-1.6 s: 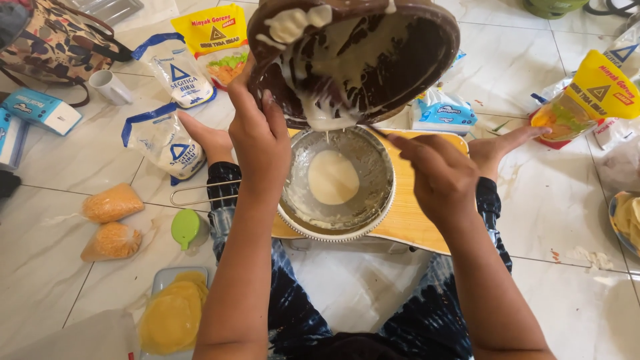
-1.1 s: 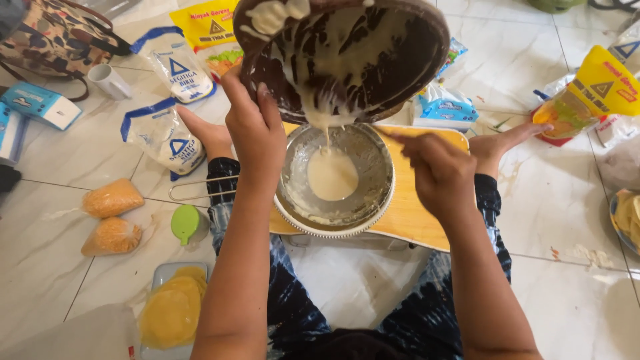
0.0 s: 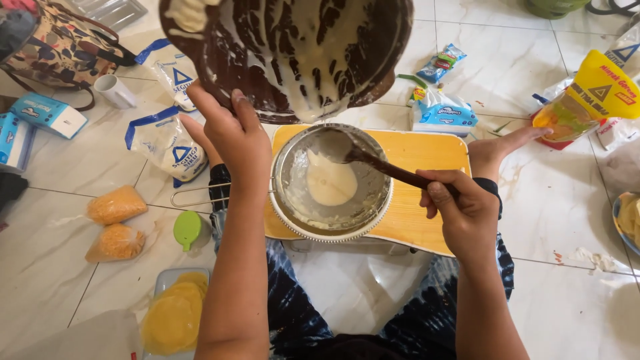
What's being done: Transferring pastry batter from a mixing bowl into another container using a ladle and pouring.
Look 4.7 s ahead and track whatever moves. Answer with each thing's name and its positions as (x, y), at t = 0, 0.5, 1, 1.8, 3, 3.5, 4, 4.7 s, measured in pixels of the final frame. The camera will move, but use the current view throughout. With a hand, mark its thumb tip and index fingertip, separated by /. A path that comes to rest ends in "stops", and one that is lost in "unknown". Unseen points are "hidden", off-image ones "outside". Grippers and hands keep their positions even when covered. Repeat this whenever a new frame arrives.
brown plastic mixing bowl: (290, 42) (275, 38) (328, 66) (325, 69) (339, 56) (327, 50) (343, 48) (336, 62)
dark brown ladle: (390, 169) (377, 152) (386, 53) (362, 59) (339, 104) (365, 117) (362, 121) (387, 142)
left hand: (234, 93)/(217, 79) (228, 99)/(204, 83) (251, 109)/(238, 82) (249, 111)/(241, 87) (256, 100)/(240, 76) (239, 94)/(228, 75) (252, 101)/(240, 80) (254, 109)/(240, 84)
right hand: (435, 182)/(422, 174) (427, 178)/(416, 165) (447, 91)/(416, 79) (420, 86)/(389, 83) (374, 118)/(360, 113) (424, 134)/(389, 140) (431, 139)/(392, 136) (436, 160)/(410, 156)

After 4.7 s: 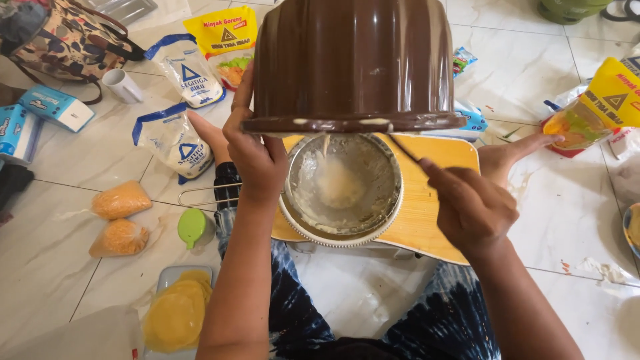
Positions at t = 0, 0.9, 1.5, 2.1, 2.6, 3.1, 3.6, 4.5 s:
brown plastic mixing bowl: (354, 66) (367, 62) (333, 47) (339, 50) (360, 52) (361, 76) (375, 79) (368, 75)
dark brown ladle: (403, 149) (407, 139) (375, 153) (376, 153) (392, 115) (399, 158) (408, 155) (426, 149)
left hand: (268, 112)/(254, 86) (265, 113)/(257, 114) (238, 104)/(228, 87) (248, 104)/(230, 93) (264, 110)/(247, 89) (267, 111)/(252, 124) (287, 106)/(262, 116) (276, 110)/(257, 119)
right hand: (454, 169)/(427, 164) (448, 156)/(415, 150) (445, 193)/(422, 186) (438, 194)/(416, 197) (446, 136)/(410, 137) (439, 172)/(416, 160) (417, 158)/(411, 156) (443, 151)/(434, 155)

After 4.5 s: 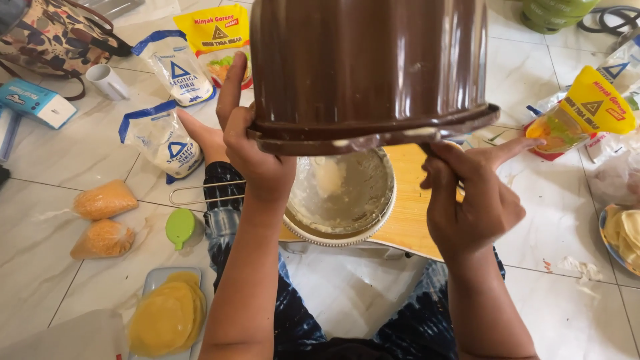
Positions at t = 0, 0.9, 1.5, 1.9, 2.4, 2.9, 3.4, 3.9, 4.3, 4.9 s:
brown plastic mixing bowl: (370, 74) (346, 52) (348, 51) (335, 51) (283, 54) (230, 86) (236, 127) (257, 144) (262, 138) (262, 138)
dark brown ladle: (425, 148) (369, 155) (378, 151) (372, 161) (361, 172) (380, 189) (374, 184) (362, 199) (362, 191) (395, 183)
left hand: (278, 106)/(258, 115) (239, 105)/(242, 106) (243, 103)/(235, 94) (236, 105)/(210, 93) (245, 103)/(225, 89) (193, 109)/(182, 101) (219, 153)/(210, 149) (250, 168)/(247, 175) (259, 179)/(250, 174) (230, 179)/(245, 164)
right hand: (442, 151)/(433, 154) (409, 198)/(407, 189) (429, 196)/(418, 192) (428, 202)/(423, 198) (403, 195)/(399, 191) (424, 183)/(416, 175) (414, 191)/(415, 177) (402, 208)/(396, 205) (406, 196)/(395, 194) (443, 189)/(430, 189)

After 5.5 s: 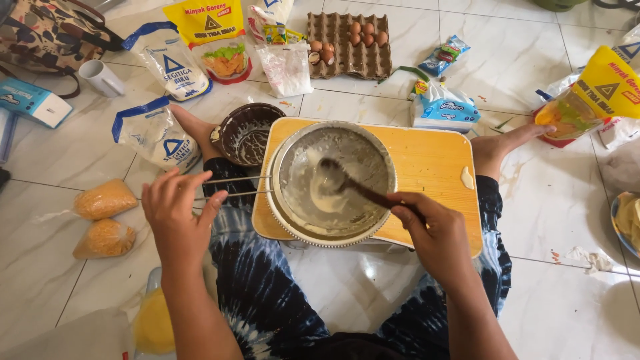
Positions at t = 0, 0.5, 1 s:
dark brown ladle: (362, 189) (369, 184) (390, 173)
metal sieve with wire handle: (333, 180) (337, 184) (328, 163)
left hand: (228, 191)/(209, 174) (247, 216)/(223, 208) (234, 198)/(210, 217)
right hand: (393, 208)/(389, 199) (406, 208)/(401, 200) (442, 207)/(434, 200)

